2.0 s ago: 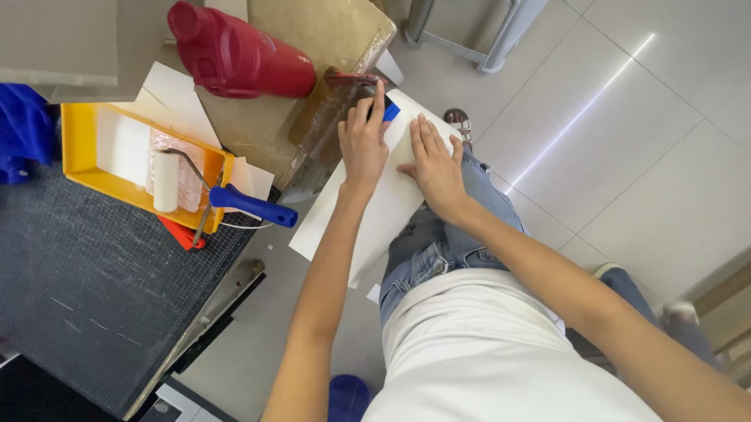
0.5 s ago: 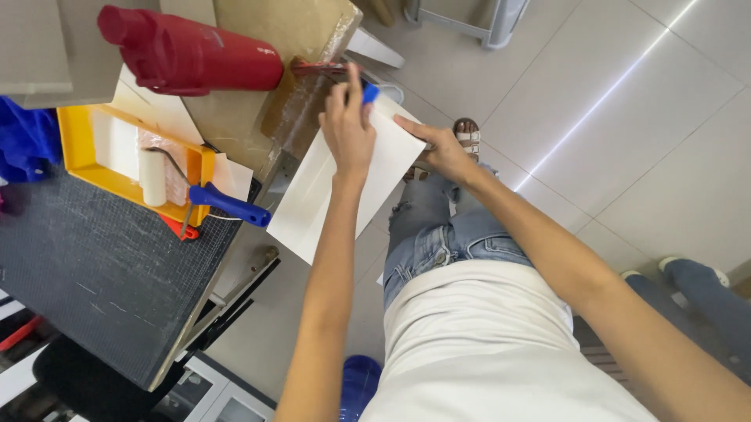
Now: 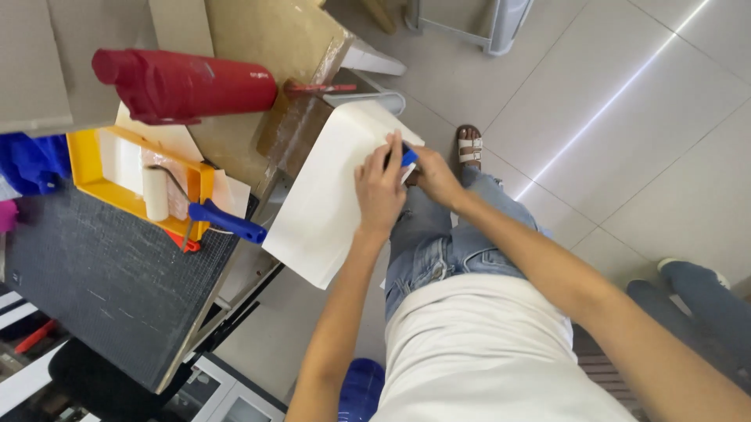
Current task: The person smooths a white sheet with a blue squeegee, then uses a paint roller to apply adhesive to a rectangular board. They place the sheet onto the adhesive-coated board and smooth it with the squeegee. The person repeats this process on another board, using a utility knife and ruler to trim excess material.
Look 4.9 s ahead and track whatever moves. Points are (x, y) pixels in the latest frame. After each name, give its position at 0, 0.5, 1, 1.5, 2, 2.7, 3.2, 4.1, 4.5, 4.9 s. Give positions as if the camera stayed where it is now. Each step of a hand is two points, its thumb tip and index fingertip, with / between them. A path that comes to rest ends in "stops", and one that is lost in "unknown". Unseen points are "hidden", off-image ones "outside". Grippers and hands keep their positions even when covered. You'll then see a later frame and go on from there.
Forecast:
white paper-covered cardboard box: (331, 193) (362, 167) (352, 171) (336, 190) (335, 197) (343, 193) (338, 197) stops
blue squeegee: (406, 155) (331, 162) (379, 175) (359, 153) (372, 130) (345, 121) (372, 130) (354, 124) (400, 141) (405, 152)
left hand: (404, 166)/(400, 135) (336, 168)/(314, 148) (386, 181)/(365, 161) (367, 160)/(342, 143) (369, 142)/(362, 115) (345, 131)/(328, 104) (370, 138)/(360, 111) (358, 132)/(336, 107) (396, 158)/(394, 129) (399, 160)/(402, 133)
right hand: (396, 174)/(386, 150) (401, 169)/(397, 140) (401, 170)/(395, 139) (396, 174)/(391, 142) (398, 177)/(390, 146) (398, 179)/(391, 145) (401, 175)/(400, 149) (387, 198)/(397, 145) (386, 183)/(388, 156) (391, 186)/(394, 160)

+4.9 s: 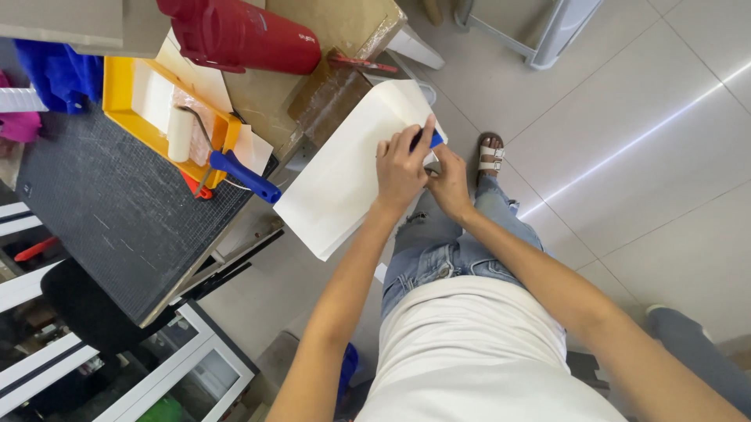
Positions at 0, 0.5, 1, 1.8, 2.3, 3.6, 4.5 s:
white paper-covered cardboard box: (352, 170) (346, 175) (350, 178) (335, 189) (335, 189) (393, 130) (384, 131)
blue squeegee: (432, 140) (375, 95) (380, 142) (346, 137) (363, 126) (453, 134) (401, 140)
left hand: (424, 146)/(434, 119) (376, 103)/(351, 74) (346, 179)/(314, 152) (333, 182)/(322, 166) (327, 185)/(316, 167) (328, 160)/(338, 154) (315, 158)/(337, 151)
right hand: (410, 171)/(419, 145) (422, 167)/(431, 120) (377, 150)/(381, 118) (355, 144)/(346, 128) (370, 134)/(365, 115) (452, 128)/(472, 105) (409, 144)/(398, 126)

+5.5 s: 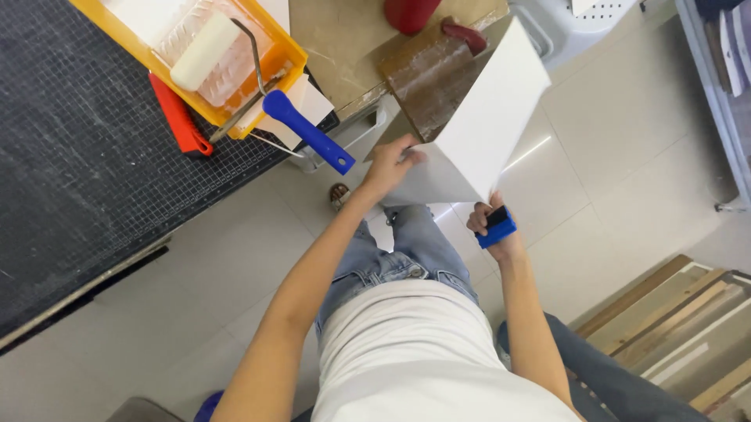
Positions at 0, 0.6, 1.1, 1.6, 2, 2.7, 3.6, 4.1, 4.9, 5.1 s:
white paper-covered cardboard box: (469, 141) (467, 156) (475, 156) (457, 161) (438, 167) (463, 159) (469, 153) (450, 163) (437, 170) (451, 164)
blue squeegee: (496, 227) (534, 201) (545, 189) (551, 171) (534, 162) (554, 120) (503, 81) (493, 82) (402, 163) (442, 130)
left hand: (426, 155)/(421, 150) (500, 129)/(481, 104) (502, 119)/(485, 71) (506, 108)/(495, 70) (497, 95)/(499, 65) (497, 116)/(502, 92) (500, 120)/(503, 84) (493, 118)/(497, 60) (374, 219)/(375, 203) (397, 217)/(388, 194)
right hand: (495, 192)/(478, 205) (526, 166)/(526, 182) (533, 155)/(535, 169) (533, 144)/(538, 155) (517, 144)/(527, 148) (543, 126)/(549, 107) (510, 63)/(506, 72) (490, 73)/(494, 74) (414, 151)/(395, 153) (442, 137)/(430, 118)

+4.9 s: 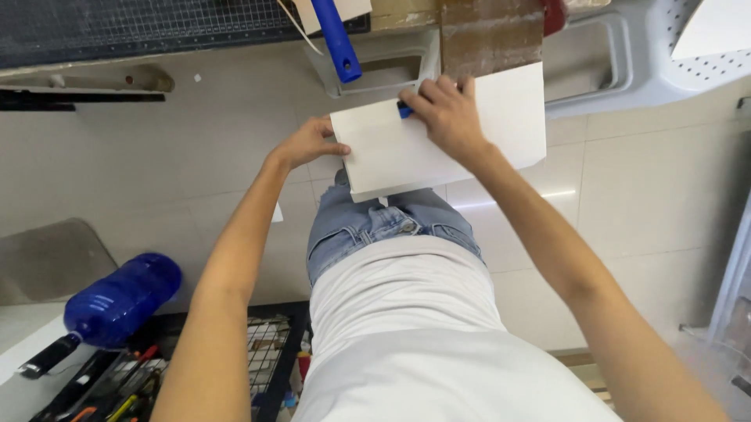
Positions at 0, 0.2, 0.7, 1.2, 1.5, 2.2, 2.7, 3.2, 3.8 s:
white paper-covered cardboard box: (437, 135) (452, 134) (522, 123) (523, 117) (523, 119) (501, 143) (581, 355) outside outside
blue squeegee: (406, 108) (461, 94) (559, 98) (527, 134) (564, 158) (482, 267) (433, 298) (389, 249) (87, 58)
left hand: (351, 151)/(360, 137) (373, 161)/(377, 134) (449, 128)/(438, 74) (455, 126)/(453, 107) (448, 126)/(447, 108) (446, 181)/(446, 186) (577, 297)/(571, 296) outside outside
right hand: (424, 103)/(404, 94) (459, 100)/(457, 74) (552, 102)/(586, 76) (520, 141)/(545, 123) (558, 159)/(587, 154) (491, 259)/(514, 268) (439, 288)/(451, 293) (379, 240)/(389, 230) (64, 69)/(68, 10)

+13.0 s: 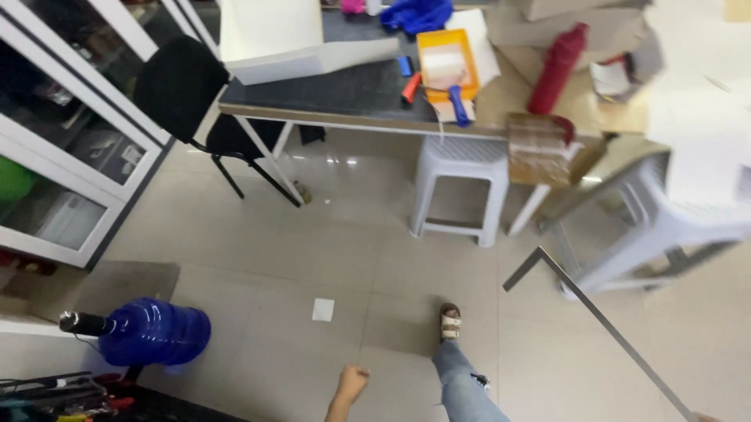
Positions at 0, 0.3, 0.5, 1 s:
L-shaped metal ruler: hidden hidden (463, 11) (397, 6)
left hand: (361, 376)/(372, 367) (354, 309)/(358, 301) (326, 220)/(327, 209) (282, 70)/(288, 60)

